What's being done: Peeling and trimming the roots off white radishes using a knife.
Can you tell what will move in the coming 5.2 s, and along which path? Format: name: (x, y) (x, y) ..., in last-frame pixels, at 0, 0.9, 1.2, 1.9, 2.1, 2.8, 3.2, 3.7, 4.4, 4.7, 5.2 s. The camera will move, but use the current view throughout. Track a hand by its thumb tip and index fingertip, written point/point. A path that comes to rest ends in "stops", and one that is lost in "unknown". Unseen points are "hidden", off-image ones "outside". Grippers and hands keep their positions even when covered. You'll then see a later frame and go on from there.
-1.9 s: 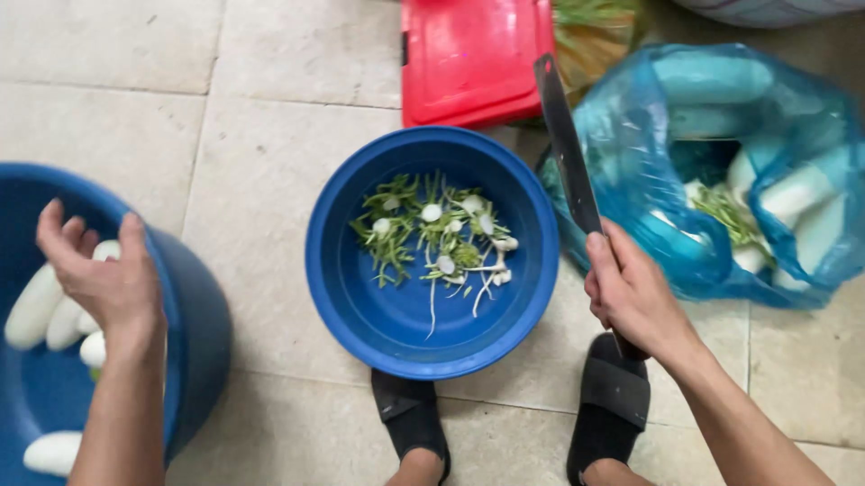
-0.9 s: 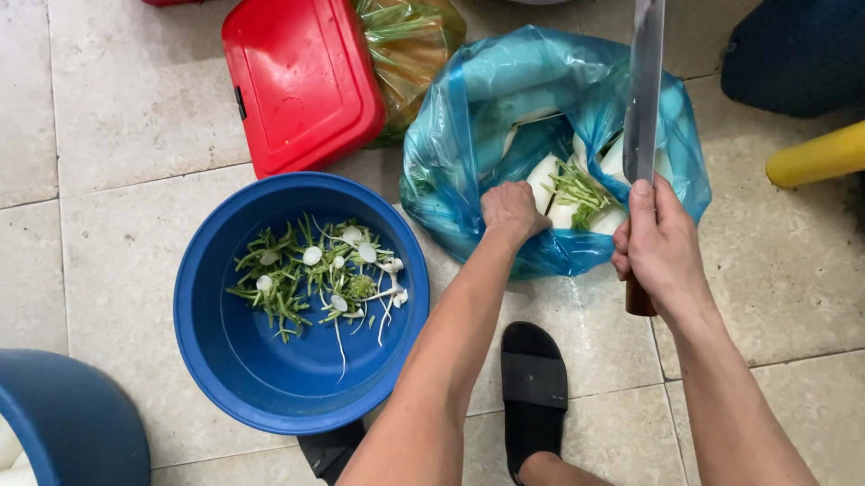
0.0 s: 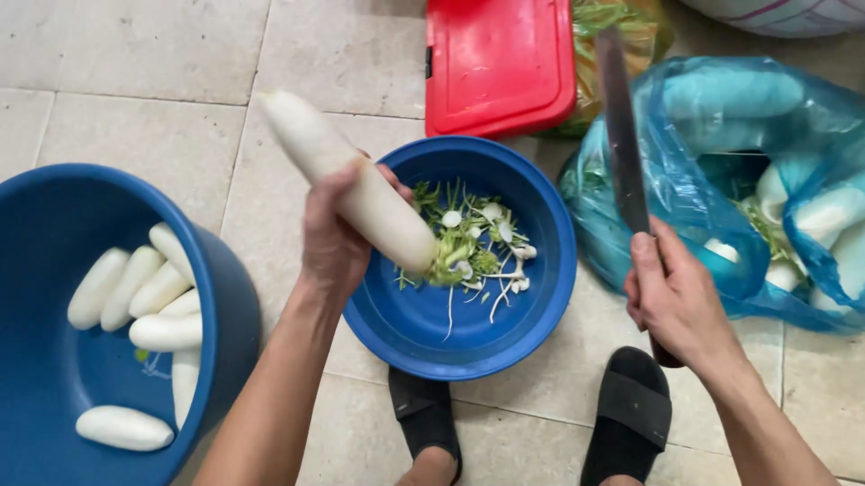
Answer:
large knife with wooden handle: (631, 196) (485, 258) (487, 256) (473, 249) (480, 240) (481, 248) (464, 215) (516, 265) (739, 174) outside outside
white radish with tapered tip: (351, 182) (388, 240) (407, 247) (369, 235) (371, 234) (379, 241) (427, 253) (199, 274) (186, 286) stops
white radish with long curled root: (730, 94) (730, 94) (730, 94) (730, 94) (730, 94) (730, 94) (730, 94) (730, 94) (730, 94) (730, 94) (707, 80)
left hand: (347, 169)/(369, 157) (413, 265)/(397, 241) (435, 272)/(424, 235) (363, 223)/(374, 220) (362, 221)/(375, 223) (368, 232)/(376, 230) (412, 244)/(419, 237) (180, 246)/(208, 237) (311, 158)/(255, 119) (751, 196)/(766, 179) (699, 117)/(731, 56)
right hand: (635, 241)/(627, 215) (513, 317)/(509, 271) (497, 281)/(498, 262) (502, 319)/(501, 268) (503, 302)/(503, 262) (501, 303)/(501, 262) (495, 277)/(495, 269) (515, 296)/(518, 283) (731, 213)/(705, 208) outside outside

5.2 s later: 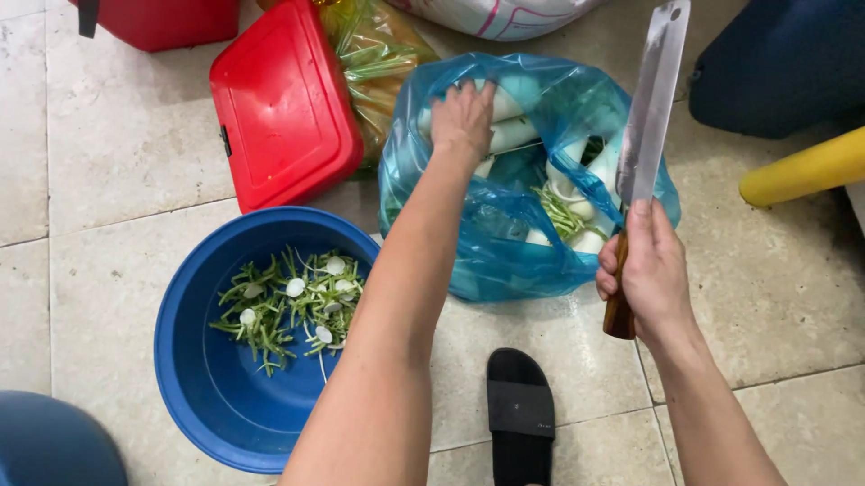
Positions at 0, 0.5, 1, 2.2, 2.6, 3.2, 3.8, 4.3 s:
large knife with wooden handle: (638, 173) (634, 172) (620, 167) (329, 303) (335, 310) (316, 326) (323, 322) (342, 319)
white radish with long curled root: (476, 105) (490, 191) (457, 234) (255, 344) (239, 335) (245, 341) (260, 344) (208, 337)
left hand: (487, 135)/(489, 80) (502, 204)/(484, 210) (486, 240)/(449, 228) (282, 353)/(250, 335) (264, 342)/(224, 320) (275, 351)/(243, 330) (282, 355)/(259, 332) (252, 340)/(221, 327)
right hand: (638, 201)/(615, 211) (632, 202)/(613, 212) (620, 199)/(602, 204) (364, 348)/(363, 311) (357, 354)/(361, 326) (348, 366)/(341, 320) (353, 360)/(347, 322) (358, 347)/(358, 322)

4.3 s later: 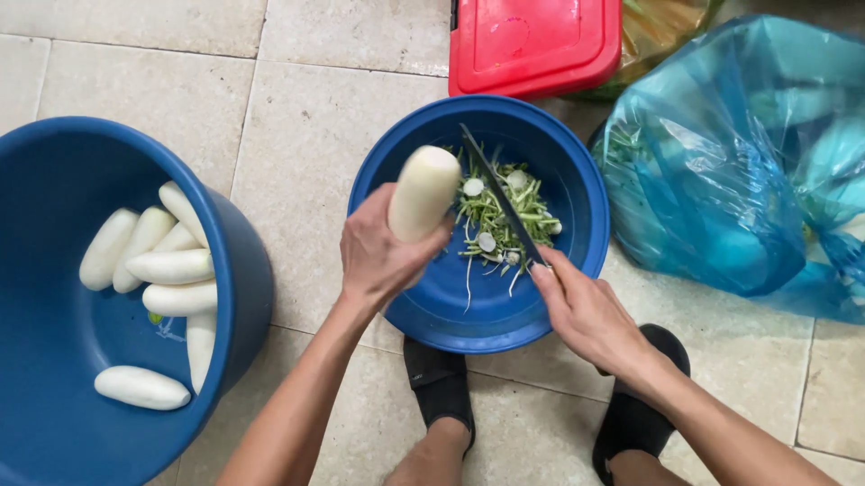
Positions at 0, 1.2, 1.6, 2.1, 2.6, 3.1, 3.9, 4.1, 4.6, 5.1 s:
large knife with wooden handle: (524, 238) (499, 256) (563, 230) (739, 167) outside outside (799, 99) (656, 113) (592, 145) (597, 183)
white radish with long curled root: (416, 203) (412, 223) (122, 277) (153, 248) (181, 222) stops
long slightly curved white radish: hidden hidden hidden hidden hidden (726, 106) (655, 173) (548, 187) (502, 182) (466, 209)
left hand: (451, 223)/(420, 198) (398, 210)/(409, 208) (109, 258)/(119, 257) (234, 169)/(149, 135) (726, 206)/(735, 197) (733, 114)/(738, 105) (648, 137)/(618, 114) (493, 123)/(499, 126) (414, 150)/(451, 140) (489, 197)/(464, 182)
right hand: (537, 272)/(534, 248) (511, 280)/(512, 255) (565, 263)/(557, 250) (737, 213)/(709, 217) outside outside (693, 220)/(766, 121) (590, 240)/(648, 122) (536, 253)/(577, 172) (577, 228)/(587, 190)

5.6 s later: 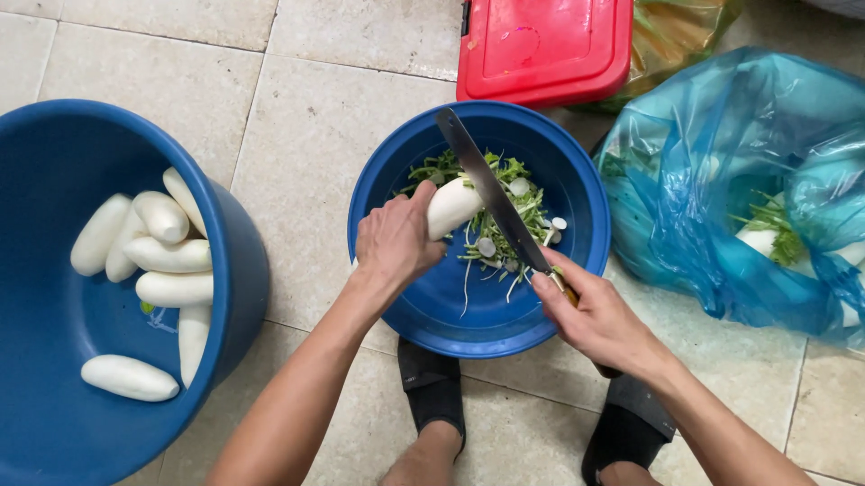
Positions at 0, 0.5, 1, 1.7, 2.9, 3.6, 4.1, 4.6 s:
large knife with wooden handle: (520, 236) (526, 233) (503, 223) (499, 228) (514, 238) (502, 241) (546, 250) (664, 174)
long slightly curved white radish: (432, 220) (431, 227) (428, 219) (423, 213) (384, 205) (404, 218) (191, 220) (200, 272)
left hand: (435, 246)/(431, 203) (439, 244)/(429, 217) (438, 246)/(425, 216) (434, 241)/(421, 211) (373, 175)/(383, 178) (398, 197)/(397, 197) (169, 184)/(184, 191) (178, 158)/(87, 152)
right hand: (534, 281)/(530, 244) (543, 270)/(536, 240) (528, 285)/(524, 237) (530, 293)/(526, 245) (527, 289)/(528, 246) (508, 271)/(510, 236) (542, 271)/(540, 258) (674, 186)/(648, 165)

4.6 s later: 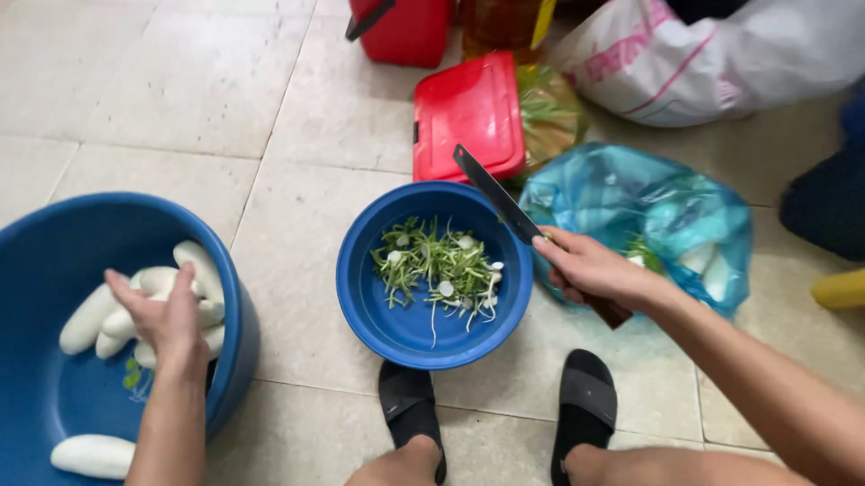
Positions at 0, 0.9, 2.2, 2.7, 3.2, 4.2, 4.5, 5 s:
large knife with wooden handle: (534, 236) (502, 271) (812, 233) (854, 238) (716, 266) (505, 354) stops
long slightly curved white radish: (215, 347) (236, 433) stops
thick white radish with leafy top: (635, 262) (635, 262) (607, 293) (597, 248) (540, 338) (446, 352) stops
left hand: (197, 264)/(119, 265) (440, 308)/(425, 253) (610, 317)/(589, 296) (594, 233)/(592, 250) (560, 337)/(538, 306) (449, 365)/(431, 326) stops
right hand: (538, 240)/(527, 235) (494, 292)/(496, 282) (799, 278)/(810, 226) (838, 286)/(849, 220) (706, 316)/(712, 246) (537, 424)/(528, 380) stops

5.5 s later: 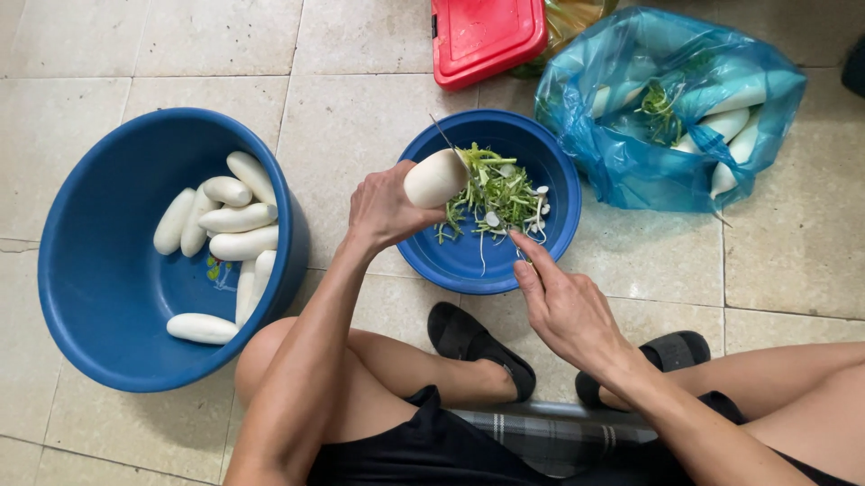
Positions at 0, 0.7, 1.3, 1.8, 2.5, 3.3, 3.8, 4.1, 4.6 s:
large knife with wooden handle: (489, 200) (491, 212) (499, 203) (500, 216) (594, 188) (839, 39) outside outside outside
thick white radish with leafy top: (426, 185) (406, 180) (387, 161) (389, 169) (260, 207) (213, 237) stops
white radish with green stalks: (615, 99) (615, 99) (615, 99) (615, 99) (615, 99) (615, 99) (591, 89) (578, 129) (633, 31)
left hand: (440, 215)/(421, 182) (429, 204)/(404, 178) (368, 142)/(383, 155) (371, 151)/(381, 160) (229, 182)/(257, 190) (528, 98)/(527, 80) (565, 114)/(567, 96) (575, 140)/(580, 132) (652, 41)/(622, 19)
right hand: (519, 268)/(516, 228) (502, 230)/(499, 212) (514, 249)/(514, 216) (507, 250)/(508, 223) (597, 206)/(586, 213) (842, 42)/(806, 73) outside outside outside

